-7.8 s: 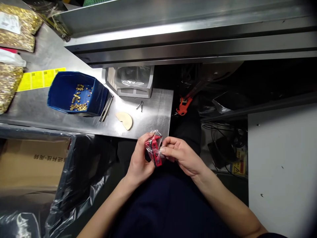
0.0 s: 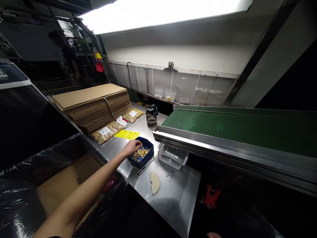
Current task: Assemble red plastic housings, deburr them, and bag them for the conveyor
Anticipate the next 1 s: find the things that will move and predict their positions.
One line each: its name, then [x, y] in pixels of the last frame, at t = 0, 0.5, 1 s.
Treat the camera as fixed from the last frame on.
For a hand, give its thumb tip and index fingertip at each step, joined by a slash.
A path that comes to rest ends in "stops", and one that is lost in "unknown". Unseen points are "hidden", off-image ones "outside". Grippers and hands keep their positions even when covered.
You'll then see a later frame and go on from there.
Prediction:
small brass inserts: [141, 145] [182, 207] [186, 213]
left hand: [145, 145]/[143, 146] [177, 202]/[179, 204] [185, 211]/[186, 212]

